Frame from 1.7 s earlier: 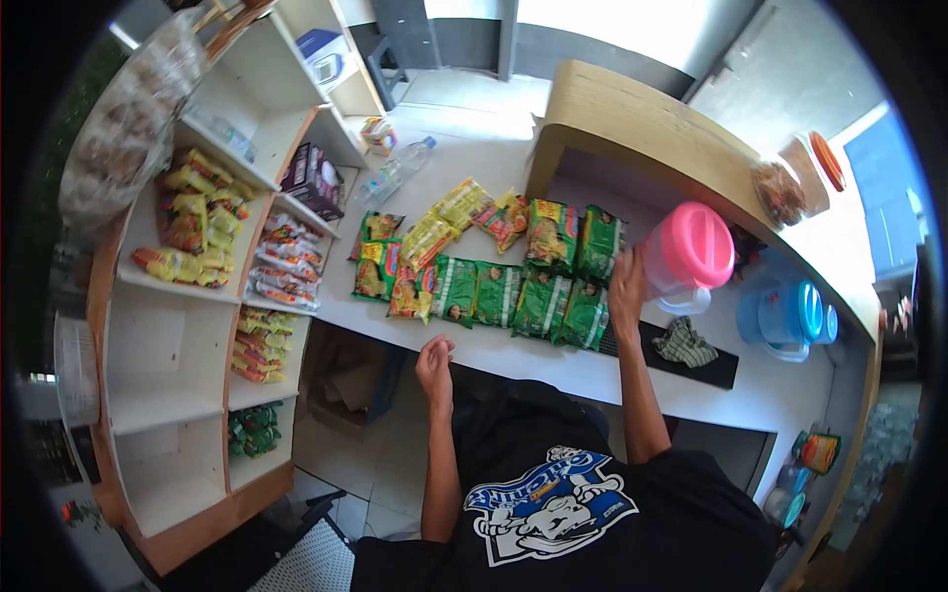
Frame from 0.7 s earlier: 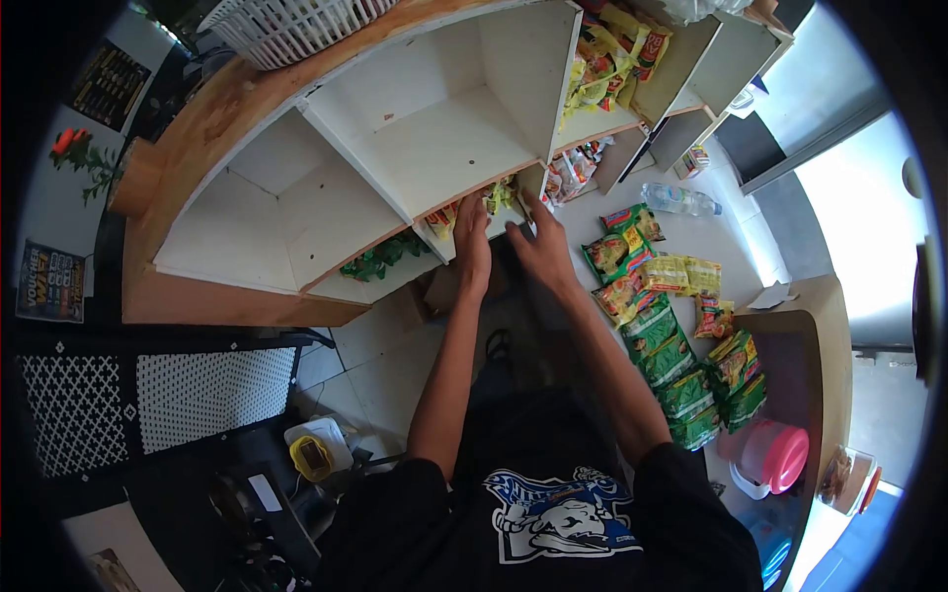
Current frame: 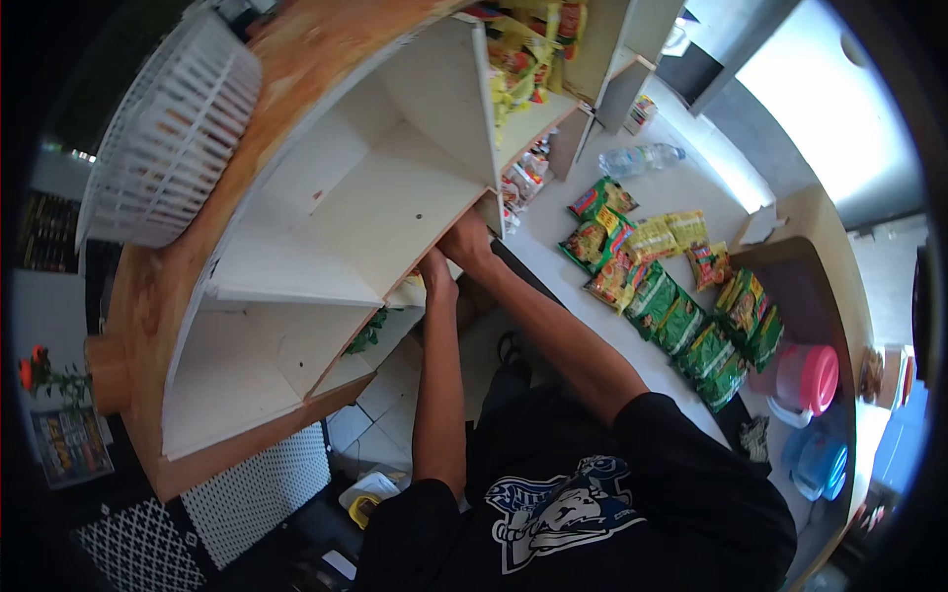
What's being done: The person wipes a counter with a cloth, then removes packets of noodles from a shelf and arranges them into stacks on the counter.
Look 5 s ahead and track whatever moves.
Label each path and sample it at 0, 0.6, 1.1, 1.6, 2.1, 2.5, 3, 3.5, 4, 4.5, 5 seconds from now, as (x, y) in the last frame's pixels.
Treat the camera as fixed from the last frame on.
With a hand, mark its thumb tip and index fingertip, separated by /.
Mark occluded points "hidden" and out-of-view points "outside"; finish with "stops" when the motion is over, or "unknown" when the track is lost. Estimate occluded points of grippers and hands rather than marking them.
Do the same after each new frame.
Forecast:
bunch of yellow noodle packets: (520, 252) (575, 283) (720, 263) (717, 267) (719, 272) stops
bunch of yellow noodle packets: (498, 54) (498, 54) (498, 54) (498, 54) (498, 54) (498, 54) (498, 54) (498, 54) (481, 48) (613, 196) (688, 235)
left hand: (418, 219)/(411, 218) (564, 305)/(549, 285) (718, 264)/(704, 242) (714, 264)/(703, 245) (713, 275)/(701, 255) (661, 298)/(659, 293) (572, 268)/(554, 237) (563, 124)/(479, 109) (541, 123)/(476, 96) (622, 239)/(582, 201) (698, 230)/(683, 212)
right hand: (426, 229)/(432, 209) (582, 312)/(603, 290) (720, 276)/(713, 276) (710, 283)/(714, 288) (711, 295)/(705, 293) (693, 322)/(682, 315) (644, 244)/(635, 232) (515, 50)/(532, 37) (480, 67)/(505, 17) (656, 216)/(662, 195) (691, 256)/(698, 255)

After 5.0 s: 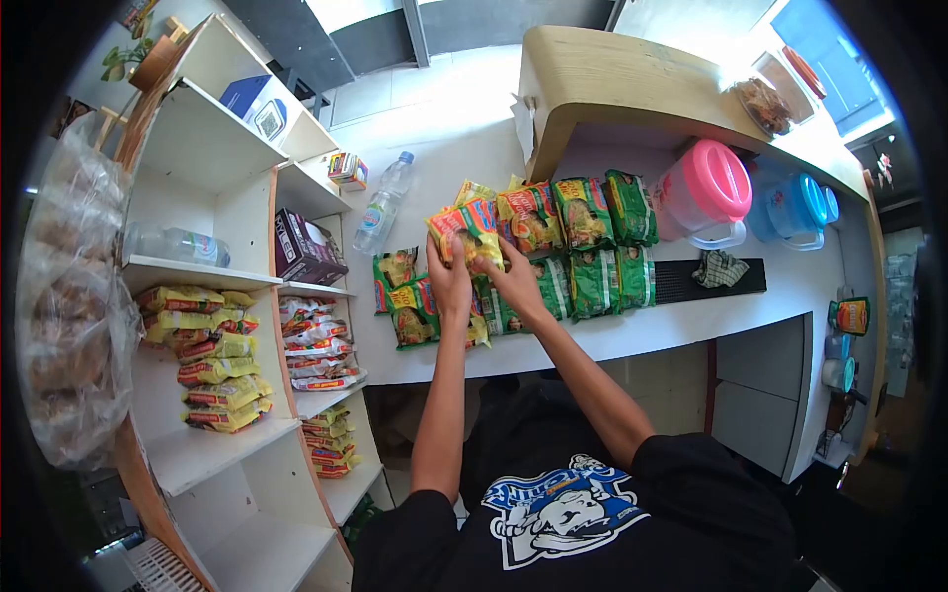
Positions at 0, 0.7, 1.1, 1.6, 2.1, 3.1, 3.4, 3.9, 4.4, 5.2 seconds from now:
bunch of yellow noodle packets: (465, 234) (475, 209) stops
bunch of yellow noodle packets: (185, 302) (185, 302) (185, 302) (185, 302) (201, 319) (210, 331) (401, 316) (543, 288) stops
left hand: (456, 238)/(439, 227) (473, 213)/(448, 204) (463, 231)/(446, 224) (319, 372)/(299, 353) (177, 373)/(169, 357) (237, 394)/(224, 372) (380, 355)/(366, 331) (540, 293)/(513, 271) (540, 287)/(514, 268) (452, 353)/(432, 337)
right hand: (479, 257)/(490, 237) (489, 251)/(499, 217) (495, 252)/(501, 223) (389, 298)/(378, 282) (196, 327)/(166, 278) (240, 368)/(229, 305) (410, 359)/(428, 302) (548, 315)/(565, 291) (549, 315)/(561, 277) (538, 324)/(534, 297)

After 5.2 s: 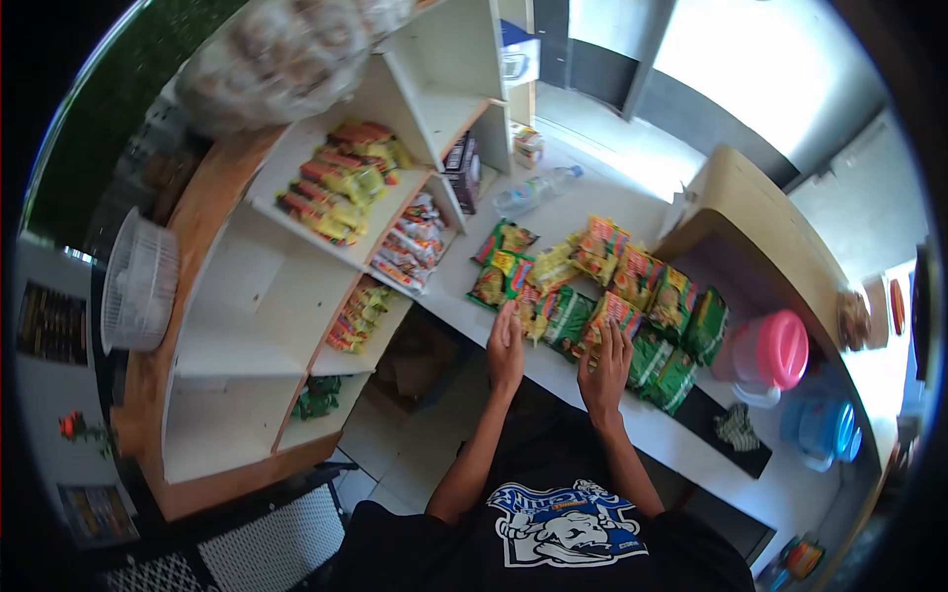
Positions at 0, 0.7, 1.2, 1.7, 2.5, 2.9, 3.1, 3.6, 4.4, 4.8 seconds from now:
bunch of yellow noodle packets: (321, 212) (321, 212) (320, 215) (345, 219) (552, 297) (572, 302) (569, 302) (569, 291) stops
left hand: (515, 319)/(507, 300) (373, 252)/(373, 231) (371, 267)/(363, 247) (374, 259)/(373, 253) (541, 309)/(532, 289) (564, 313)/(550, 286) (562, 315)/(549, 284) (517, 292)/(512, 274) (352, 202)/(340, 198) (339, 223)/(350, 204)
right hand: (590, 349)/(603, 326) (336, 235)/(317, 215) (345, 219)/(338, 214) (358, 243)/(367, 205) (546, 323)/(578, 295) (560, 342)/(588, 318) (566, 358)/(579, 325) (557, 329)/(568, 307) (356, 197)/(365, 160) (332, 210)/(345, 163)

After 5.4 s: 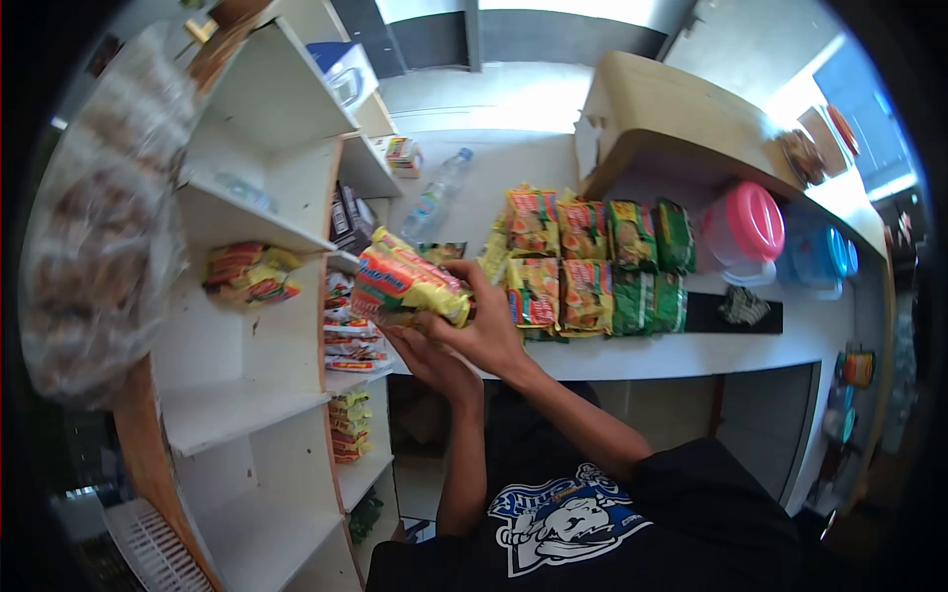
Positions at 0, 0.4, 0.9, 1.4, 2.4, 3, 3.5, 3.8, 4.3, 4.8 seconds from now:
bunch of yellow noodle packets: (410, 284) (568, 239) (585, 220) (589, 217) (591, 226) stops
bunch of yellow noodle packets: (252, 274) (252, 274) (252, 274) (252, 274) (252, 274) (241, 297) (327, 283) (468, 252) (537, 219) (541, 218)
left hand: (410, 327)/(389, 313) (559, 256)/(531, 231) (584, 229)/(560, 208) (587, 226)/(561, 206) (305, 321)/(282, 312) (262, 326)/(266, 292) (333, 326)/(319, 312) (460, 281)/(444, 264) (526, 221)/(504, 208) (531, 227)/(512, 207)
right hand: (425, 317)/(445, 268) (579, 266)/(583, 263) (601, 260)/(608, 233) (603, 252)/(608, 225) (368, 318)/(331, 285) (258, 311)/(238, 273) (339, 310)/(346, 260) (476, 265)/(495, 240) (544, 242)/(546, 235) (548, 263)/(556, 246)

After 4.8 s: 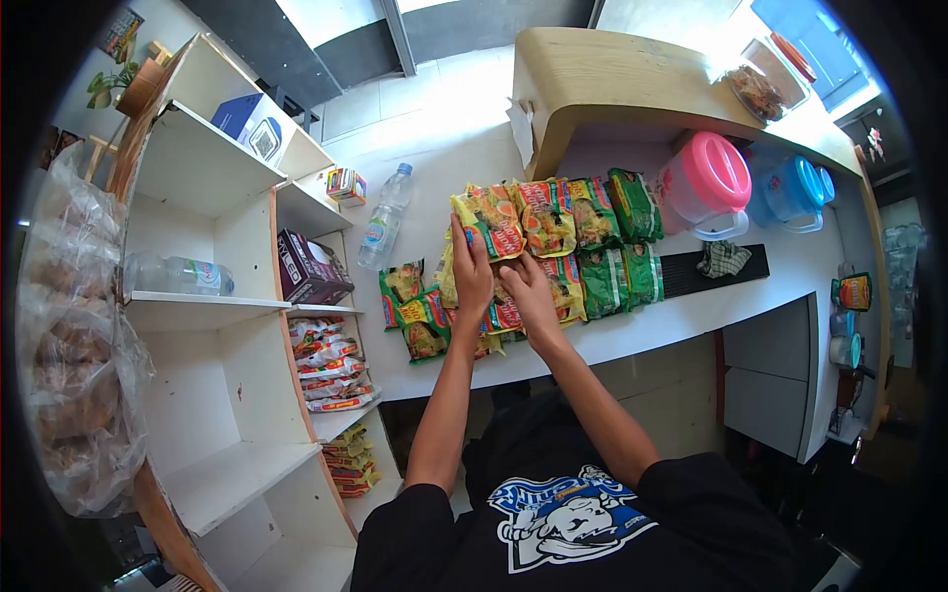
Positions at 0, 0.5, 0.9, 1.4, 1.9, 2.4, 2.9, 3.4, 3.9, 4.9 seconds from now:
bunch of yellow noodle packets: hidden hidden (343, 445) (343, 445) (343, 445) (343, 445) (344, 444) (361, 440) (457, 424) (501, 295)
left hand: (477, 234)/(456, 216) (481, 246)/(456, 228) (465, 360)/(457, 348) (506, 480)/(513, 471) (449, 484)/(440, 473) (368, 460)/(363, 447) (356, 468)/(353, 447) (378, 454)/(382, 439) (439, 441)/(440, 421) (494, 302)/(465, 283)
right hand: (502, 268)/(508, 246) (510, 276)/(528, 241) (588, 328)/(582, 319) (593, 345)/(585, 345) (429, 437)/(414, 429) (353, 436)/(325, 433) (347, 430)/(334, 428) (391, 447)/(387, 438) (500, 434)/(486, 415) (512, 335)/(531, 287)

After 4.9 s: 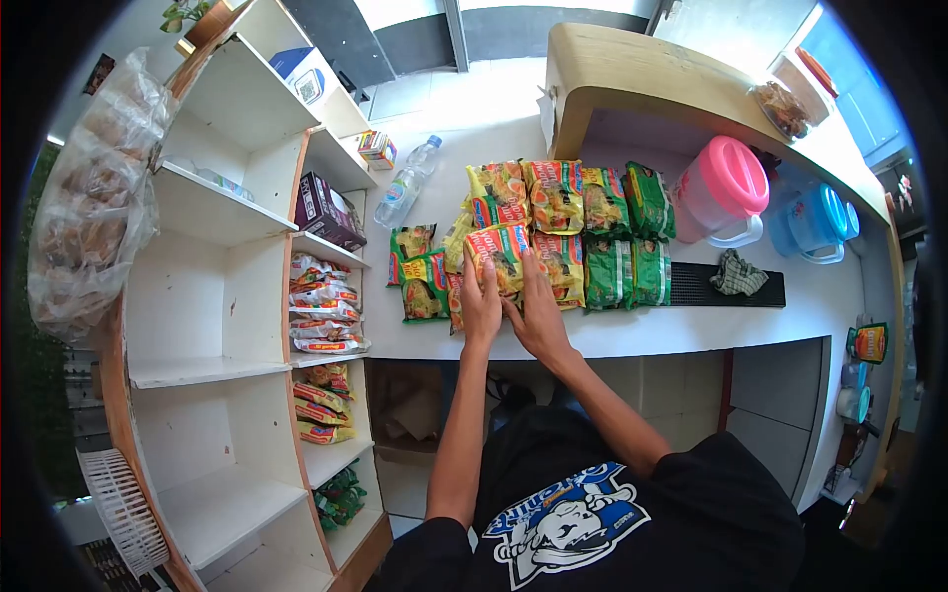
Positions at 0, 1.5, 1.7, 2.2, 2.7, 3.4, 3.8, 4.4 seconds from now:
bunch of yellow noodle packets: (323, 419) (323, 419) (323, 419) (335, 423) (379, 396) (565, 303) (561, 259) (553, 254)
left hand: (490, 260)/(467, 243) (357, 426)/(344, 419) (333, 419)/(318, 413) (339, 423)/(339, 411) (372, 423)/(369, 420) (559, 330)/(524, 300) (567, 323)/(534, 304) (558, 307)/(539, 290)
right hand: (503, 299)/(529, 252) (401, 403)/(385, 383) (351, 402)/(341, 366) (331, 411)/(310, 375) (396, 410)/(384, 364) (572, 321)/(584, 291) (569, 264)/(575, 248) (556, 262)/(584, 234)

